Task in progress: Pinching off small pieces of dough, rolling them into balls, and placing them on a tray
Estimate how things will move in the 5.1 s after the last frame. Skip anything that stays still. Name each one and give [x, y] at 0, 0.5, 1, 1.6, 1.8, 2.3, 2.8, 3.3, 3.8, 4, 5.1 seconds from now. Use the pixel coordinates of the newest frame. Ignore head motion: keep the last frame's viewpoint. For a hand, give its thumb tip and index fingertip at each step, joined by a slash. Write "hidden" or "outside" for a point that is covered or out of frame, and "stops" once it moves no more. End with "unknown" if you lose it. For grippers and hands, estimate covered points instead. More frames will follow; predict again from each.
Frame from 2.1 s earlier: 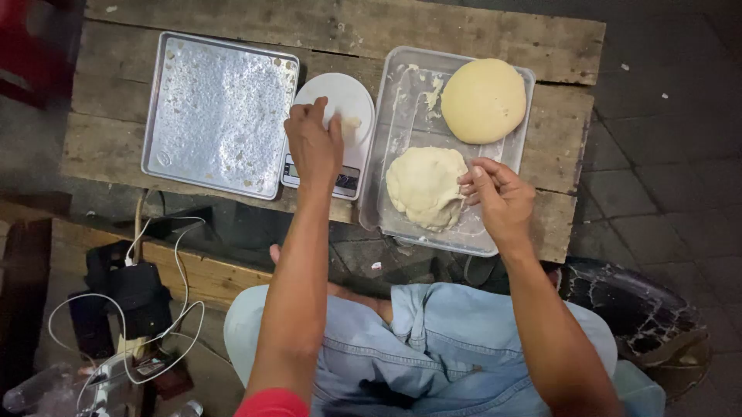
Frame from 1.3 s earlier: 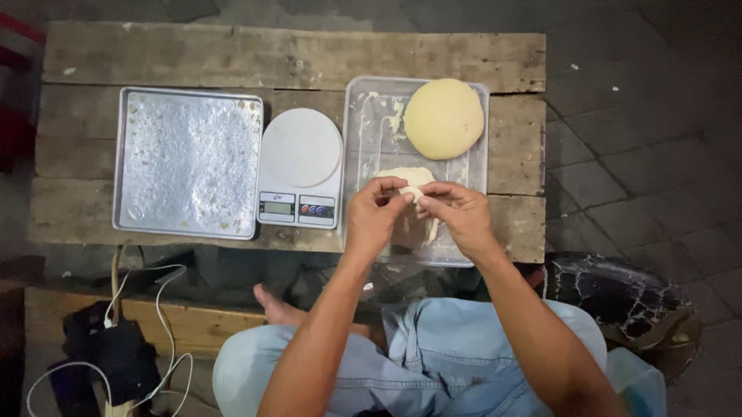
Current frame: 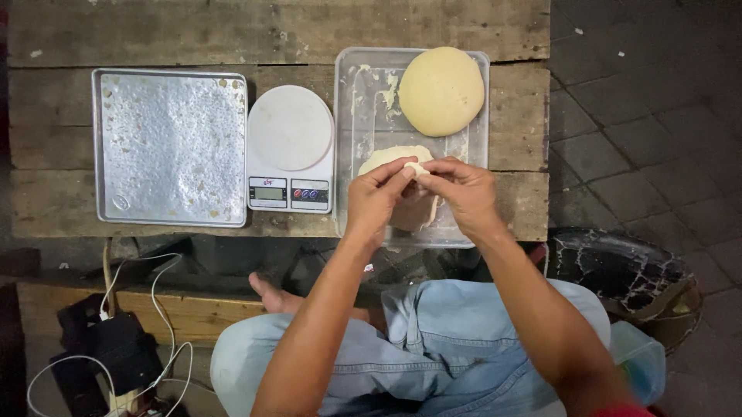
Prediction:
small pale dough piece: [416, 169] [423, 170] [419, 168] [420, 168] [420, 167] [419, 170] [415, 174] [419, 171] [433, 170] [471, 147] [425, 176]
left hand: [410, 170]/[411, 157] [419, 166]/[418, 178] [412, 171]/[407, 164] [418, 174]/[418, 154] [417, 176]/[411, 153] [430, 173]/[429, 163] [428, 178]/[423, 166] [414, 176]/[415, 168] [415, 191]/[416, 189] [416, 193]/[418, 190] [417, 170]/[416, 171]
right hand: [420, 178]/[424, 165] [421, 181]/[427, 164] [420, 177]/[425, 162] [427, 173]/[428, 163] [426, 172]/[427, 163] [423, 181]/[432, 163] [420, 181]/[424, 170] [414, 179]/[419, 159] [433, 170]/[435, 162] [469, 149]/[472, 137] [433, 185]/[437, 171]

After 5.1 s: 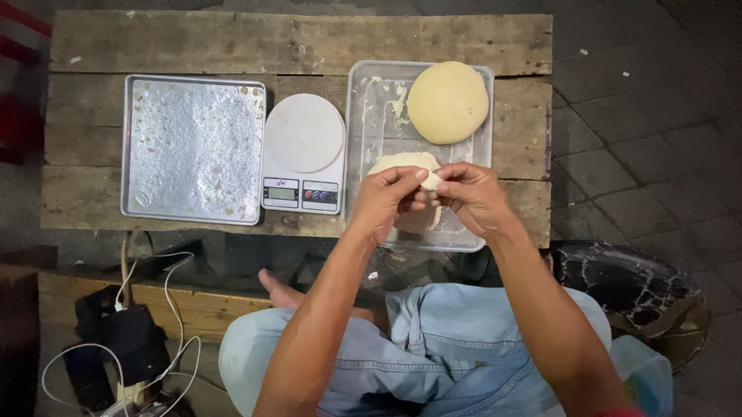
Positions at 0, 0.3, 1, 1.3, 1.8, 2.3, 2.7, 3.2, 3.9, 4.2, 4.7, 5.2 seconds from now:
left hand: [423, 174]/[421, 175] [438, 174]/[430, 176] [424, 174]/[426, 172] [423, 168]/[420, 162] [424, 170]/[424, 169] [432, 174]/[429, 171] [456, 201]/[462, 178] [441, 239]/[440, 187] [434, 314]/[442, 292] [378, 370]/[418, 343] [434, 361]/[464, 317] [521, 230]/[525, 198]
right hand: [438, 190]/[441, 176] [430, 178]/[436, 167] [434, 181]/[439, 171] [428, 180]/[435, 166] [429, 179]/[435, 168] [425, 183]/[430, 171] [466, 168]/[457, 138] [453, 222]/[458, 154] outside/[448, 345] outside outside [481, 325]/[495, 189]

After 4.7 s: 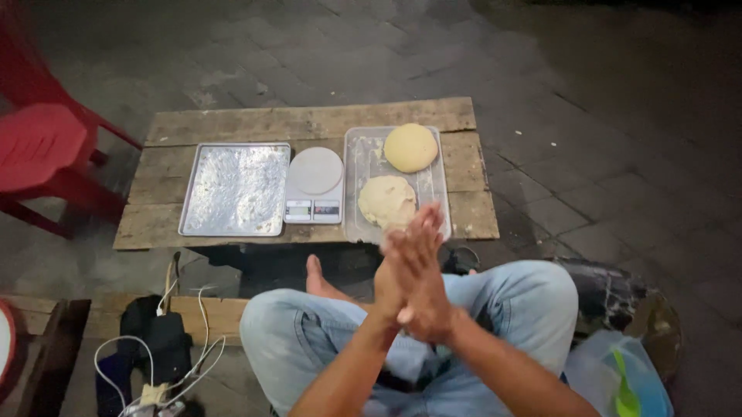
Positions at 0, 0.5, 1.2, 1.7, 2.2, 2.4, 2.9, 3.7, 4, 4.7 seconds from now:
small pale dough piece: hidden hidden hidden hidden hidden [302, 191] [193, 223] [188, 229] stops
left hand: [403, 244]/[421, 225] [445, 169]/[446, 155] [378, 186]/[386, 148] [390, 212]/[381, 173] [360, 194]/[360, 194] [311, 194]/[309, 185] [204, 225]/[194, 220] [190, 226]/[183, 225] [174, 236]/[162, 232] [294, 395]/[269, 374]
right hand: [398, 324]/[385, 248] [414, 180]/[412, 122] [373, 200]/[373, 157] [396, 196]/[397, 157] [405, 189]/[401, 171] [412, 211]/[410, 196] [397, 214]/[395, 201] [393, 218]/[390, 210] [393, 216]/[390, 210] [389, 224]/[387, 216]

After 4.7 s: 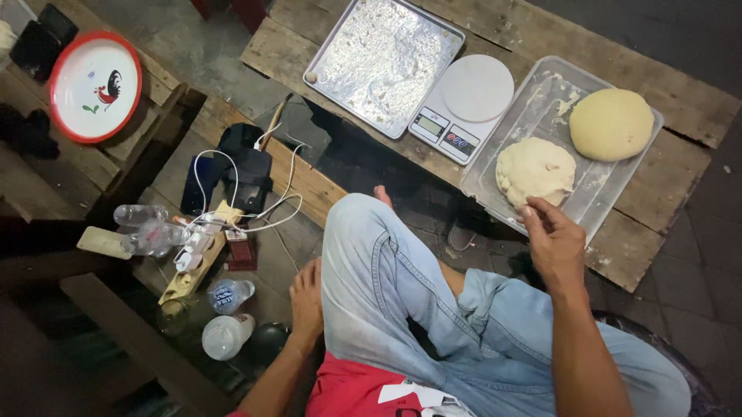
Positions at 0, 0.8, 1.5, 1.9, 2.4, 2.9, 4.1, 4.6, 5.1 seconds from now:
small pale dough piece: hidden hidden hidden hidden hidden hidden [572, 168] [545, 150] [483, 101]
left hand: [330, 289]/[319, 260] [327, 285]/[320, 260] [428, 191]/[429, 168] [454, 189]/[461, 168] [510, 126]/[514, 123] [546, 199]/[563, 152] [565, 191]/[572, 143] [546, 148]/[552, 139] [471, 99]/[477, 89]
right hand: [526, 212]/[528, 200] [527, 211]/[530, 200] [535, 217]/[538, 206] [546, 206]/[551, 197] [582, 175]/[589, 163] [549, 189]/[570, 172] [594, 172]/[590, 162] [581, 167]/[587, 150] [581, 172]/[587, 163]

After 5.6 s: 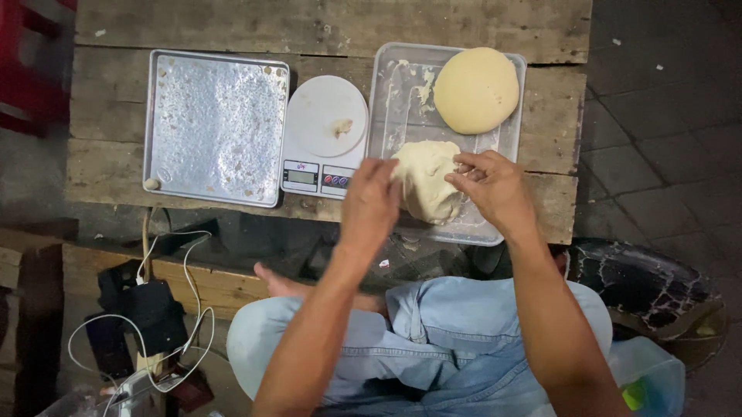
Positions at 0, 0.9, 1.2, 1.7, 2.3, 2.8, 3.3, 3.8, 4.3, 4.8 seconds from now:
small pale dough piece: [341, 126] [341, 126] [341, 126] [345, 130] [431, 178] [438, 168] [436, 173] [444, 170] [441, 169] [437, 154]
left hand: [397, 181]/[401, 163] [447, 170]/[440, 150] [405, 153]/[410, 143] [339, 135]/[335, 125] [429, 187]/[426, 175] [434, 173]/[433, 158] [432, 171]/[428, 166] [447, 174]/[439, 164] [448, 178]/[441, 159] [432, 163]/[429, 157]
right hand: [450, 177]/[455, 160] [464, 156]/[454, 153] [456, 159]/[444, 157] [441, 168]/[437, 167] [442, 171]/[444, 161] [438, 176]/[442, 159] [442, 180]/[445, 162] [448, 172]/[451, 164] [450, 169]/[449, 165] [448, 162]/[447, 162]

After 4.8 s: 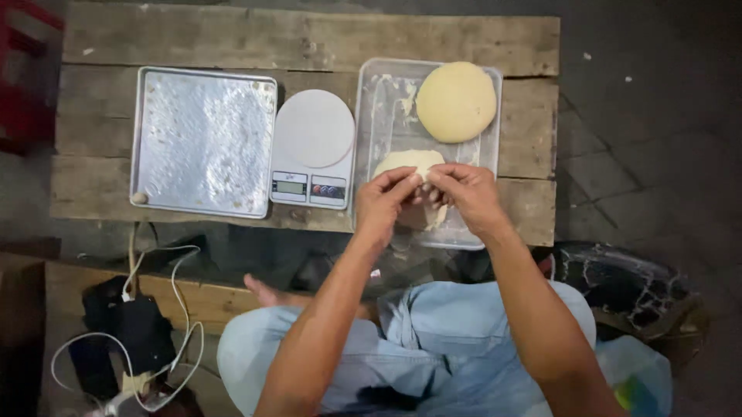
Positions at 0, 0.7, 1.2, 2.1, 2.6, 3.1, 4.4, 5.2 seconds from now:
small pale dough piece: [422, 175] [426, 185] [418, 183] [423, 186] [421, 190] [418, 185] stops
right hand: [433, 183]/[432, 182] [427, 190]/[434, 175] [428, 189]/[431, 178] [434, 187]/[432, 183] [430, 195]/[429, 187] [423, 199]/[424, 177] [423, 193]/[424, 178] [432, 191]/[435, 180]

